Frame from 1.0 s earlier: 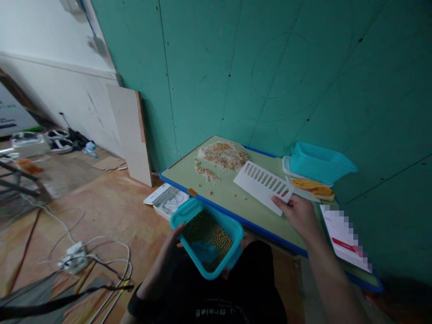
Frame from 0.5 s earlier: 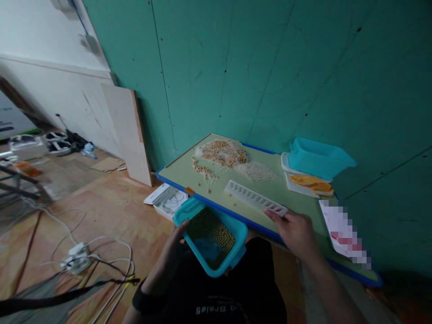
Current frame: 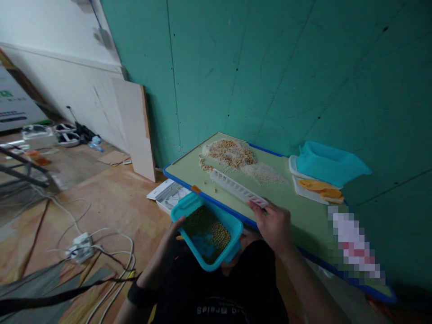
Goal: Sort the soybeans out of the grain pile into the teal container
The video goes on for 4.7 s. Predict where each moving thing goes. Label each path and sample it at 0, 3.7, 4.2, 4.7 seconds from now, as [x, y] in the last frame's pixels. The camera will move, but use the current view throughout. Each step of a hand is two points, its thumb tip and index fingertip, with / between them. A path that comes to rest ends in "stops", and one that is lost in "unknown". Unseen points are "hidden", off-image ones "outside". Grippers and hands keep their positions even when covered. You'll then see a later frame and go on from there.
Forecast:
white slotted plastic scraper: [238, 189] [237, 171] [233, 173] [232, 176]
right hand: [250, 201]/[247, 202] [246, 180]/[248, 178] [244, 182]/[245, 180] [243, 184]/[246, 185]

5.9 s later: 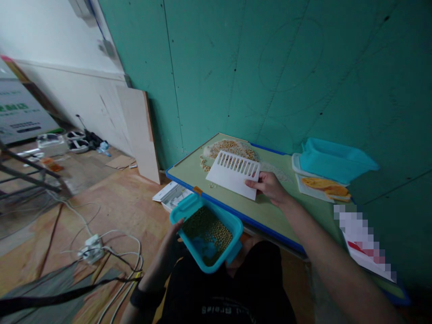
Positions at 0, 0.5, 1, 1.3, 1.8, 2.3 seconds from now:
white slotted plastic scraper: [234, 174] [229, 179] [228, 182] [229, 186] [218, 201] [210, 194]
right hand: [242, 183]/[244, 183] [239, 188]/[240, 186] [239, 194]/[239, 191] [239, 199]/[240, 198] [234, 208]/[227, 206] [231, 209]/[224, 205]

